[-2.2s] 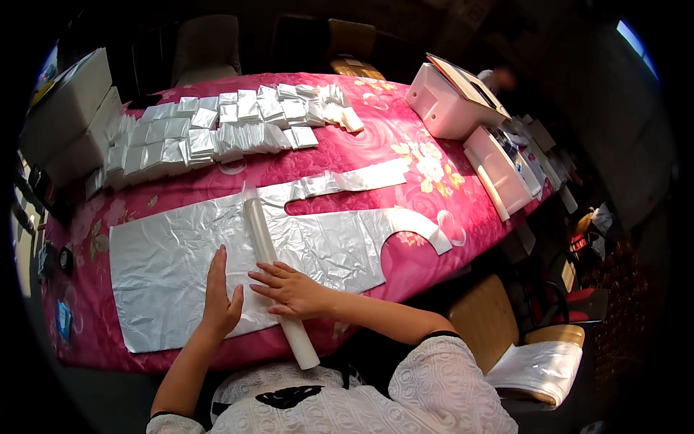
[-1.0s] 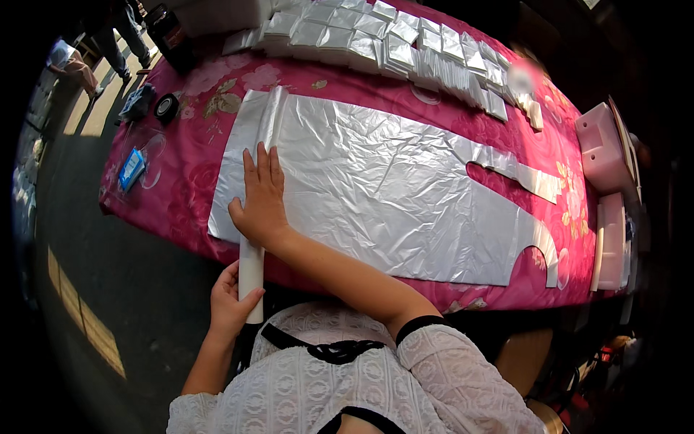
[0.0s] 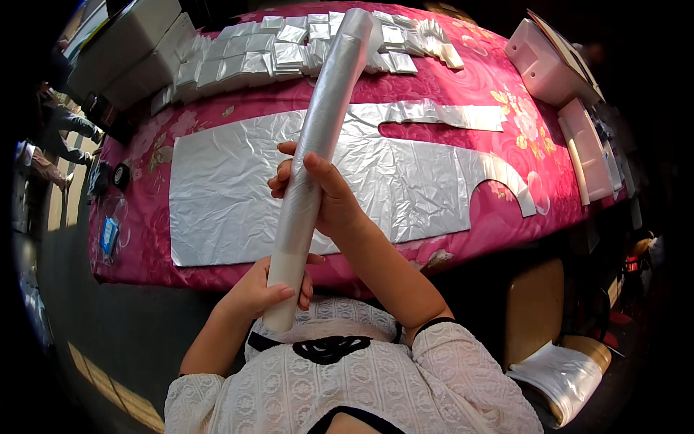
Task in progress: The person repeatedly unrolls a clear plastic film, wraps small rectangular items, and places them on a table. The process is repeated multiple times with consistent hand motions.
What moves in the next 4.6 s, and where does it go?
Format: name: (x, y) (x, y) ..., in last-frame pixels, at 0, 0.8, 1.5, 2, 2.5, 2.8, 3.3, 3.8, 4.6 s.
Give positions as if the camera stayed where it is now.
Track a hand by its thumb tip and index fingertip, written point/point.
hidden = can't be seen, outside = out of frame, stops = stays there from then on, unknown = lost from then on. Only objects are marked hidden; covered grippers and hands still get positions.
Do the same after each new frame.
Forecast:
white plastic pipe: (311, 168) (306, 171) (283, 262) (280, 269) (283, 276) (277, 302) (299, 242) (314, 216) (379, 178)
translucent plastic bag: (323, 130) (314, 131) (299, 228) (292, 238) (293, 242) (360, 190) (339, 180) (330, 175) (323, 181)
left hand: (298, 289)/(314, 253) (284, 253)/(285, 220) (266, 303)/(271, 307) (255, 306)/(266, 319) (259, 311)/(272, 318) (251, 343)/(259, 337) (259, 252)/(268, 224) (333, 292)/(336, 244) (339, 289)/(336, 241)
right hand: (309, 152)/(282, 149) (272, 199)/(279, 193) (360, 139)/(354, 137) (331, 157)/(329, 151) (315, 181)/(324, 186) (395, 128)/(398, 133) (365, 119)/(369, 125) (339, 123)/(343, 124) (403, 204)/(398, 172)

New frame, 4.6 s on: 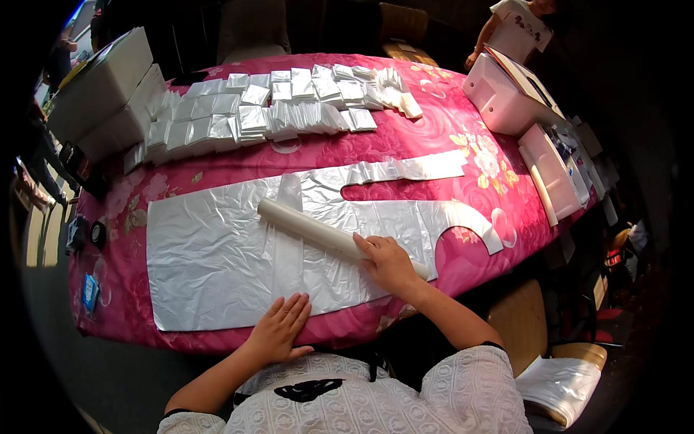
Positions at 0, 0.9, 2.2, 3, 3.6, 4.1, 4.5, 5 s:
white plastic pipe: (342, 242) (301, 272) (276, 211) stops
translucent plastic bag: (288, 250) (283, 242) (285, 266) (286, 280) (287, 279) (283, 259) (281, 258) (286, 265)
left hand: (315, 349)/(307, 305) (321, 346)/(322, 308) (302, 346)/(310, 324) (287, 342)/(290, 332) (273, 299)/(276, 280) (301, 305)/(283, 268) (289, 295)/(280, 262) (281, 299)/(290, 283)
right hand: (367, 264)/(359, 236) (339, 270)/(317, 250) (303, 211)/(286, 189) (310, 307)/(291, 296) (301, 284)/(297, 279) (292, 265)/(303, 273) (298, 276)/(286, 256) (308, 278)/(294, 272)

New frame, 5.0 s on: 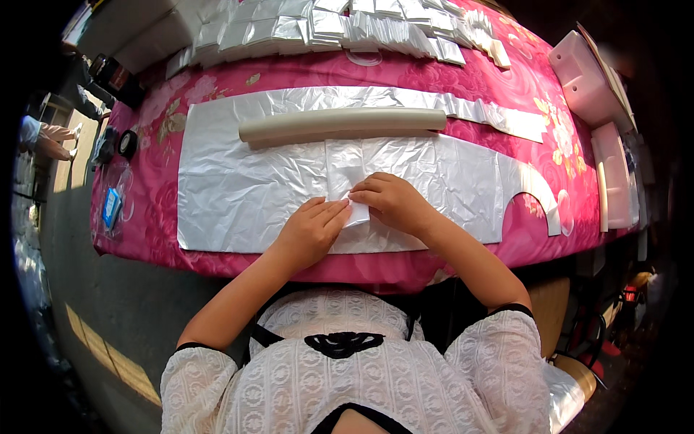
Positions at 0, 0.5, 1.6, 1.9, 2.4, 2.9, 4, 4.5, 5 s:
white plastic pipe: (343, 122) (343, 122) (343, 122) (343, 122) (343, 122) (343, 122) (382, 184) (404, 185) (415, 185)
translucent plastic bag: (347, 187) (346, 194) (356, 195) (346, 194) (286, 280) (454, 53) stops
translucent plastic bag: (309, 174) (309, 174) (309, 174) (309, 174) (309, 174) (309, 174) (309, 174) (414, 170) (342, 176)
left hand: (333, 225)/(348, 208) (335, 215)/(328, 188) (378, 226)/(345, 161) (338, 236)/(324, 198) (287, 285)/(291, 285) (307, 250)/(310, 229) (400, 236)/(390, 174) (416, 231)/(420, 182) (279, 198)/(284, 199)
right hand: (369, 206)/(354, 196) (368, 202)/(369, 205) (369, 206)/(379, 194) (334, 194)/(330, 163) (283, 285)/(272, 265) (462, 55)/(460, 57) (436, 210)/(436, 185) (528, 190)/(533, 189) (399, 278)/(422, 264)

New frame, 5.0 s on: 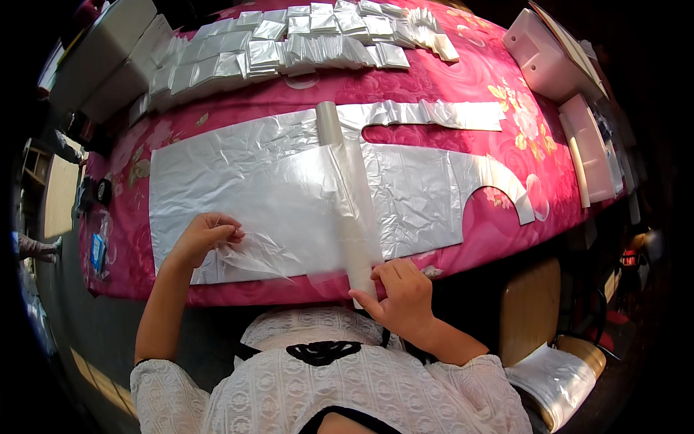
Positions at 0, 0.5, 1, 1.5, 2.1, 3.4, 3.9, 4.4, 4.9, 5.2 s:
white plastic pipe: (349, 203) (361, 206) (361, 209) (365, 204) (365, 204) (177, 238) (155, 244) (235, 219) (261, 269) (262, 279)
translucent plastic bag: (293, 201) (296, 198) (296, 197) (302, 192) (272, 189) (196, 210) (183, 198) (261, 177) (280, 233) (278, 242)
left hand: (236, 230)/(242, 230) (243, 209)/(247, 182) (345, 224)/(340, 187) unknown
right hand: (353, 293)/(375, 277) (367, 295)/(376, 301) (357, 203)/(378, 230) (467, 89)/(447, 77) (176, 245)/(180, 212) (181, 252)/(162, 229) (146, 208)/(151, 195) (215, 208)/(230, 189) (313, 137)/(312, 140) (293, 177)/(298, 183)

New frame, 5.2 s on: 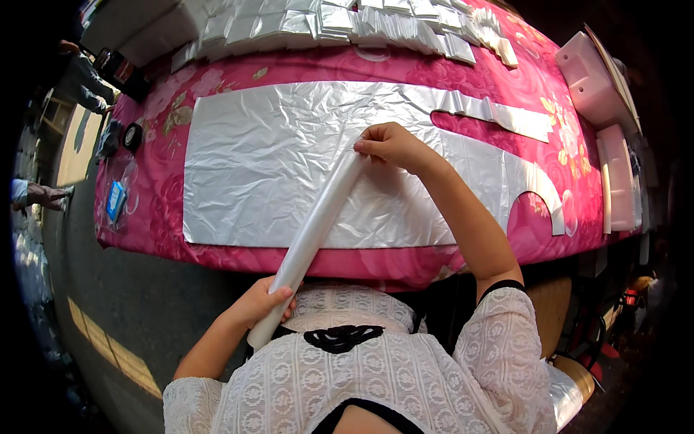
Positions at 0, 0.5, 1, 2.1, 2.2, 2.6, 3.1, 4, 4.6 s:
white plastic pipe: (305, 247) (268, 290) (340, 179) (367, 212) (359, 190) (354, 109) stops
translucent plastic bag: (323, 212) (388, 161) (351, 163) (352, 175) (352, 165) (349, 191) (350, 203) (352, 167) (358, 168)
left hand: (292, 290)/(301, 285) (231, 334)/(243, 324) (340, 241)/(348, 205) (351, 271)/(366, 240) (352, 268)/(366, 242) (333, 279)/(350, 262) (341, 272)/(347, 227) (352, 223)/(350, 175) (338, 205)/(354, 186)
right hand: (356, 146)/(359, 153) (443, 92)/(441, 99) (369, 105)/(371, 109) (409, 215)/(391, 195) (398, 193)/(380, 173) (385, 131)/(366, 114) (369, 226)/(350, 206) (366, 180)/(371, 157) (377, 185)/(366, 175)

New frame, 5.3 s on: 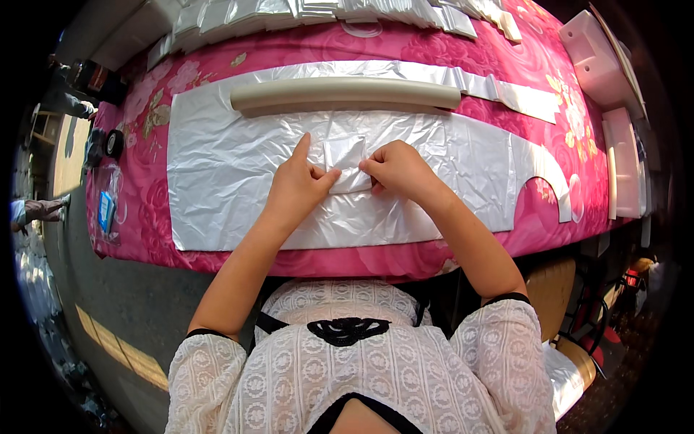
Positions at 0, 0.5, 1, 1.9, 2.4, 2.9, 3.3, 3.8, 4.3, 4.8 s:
translucent plastic bag: (347, 165) (352, 163) (342, 170) (469, 28) stops
stack of flat plastic bags: (287, 155) (287, 155) (287, 155) (287, 155) (320, 153) (342, 160) (354, 156) (354, 155) (317, 156) (326, 156)
left hand: (333, 171)/(306, 137) (379, 202)/(345, 136) (307, 249)/(315, 240) (262, 217)/(258, 189) (182, 121)/(168, 122) (172, 111)/(176, 119) (169, 110)/(174, 116) (164, 111)/(165, 114) (242, 182)/(223, 148) (251, 181)/(225, 144)
right hand: (363, 164)/(372, 181) (362, 173)/(375, 178) (310, 183)/(310, 141) (478, 33)/(475, 35) (407, 69)/(413, 59) (404, 90)/(414, 79) (512, 116)/(513, 106) (564, 139)/(569, 133) (367, 192)/(361, 161) (259, 190)/(263, 149)

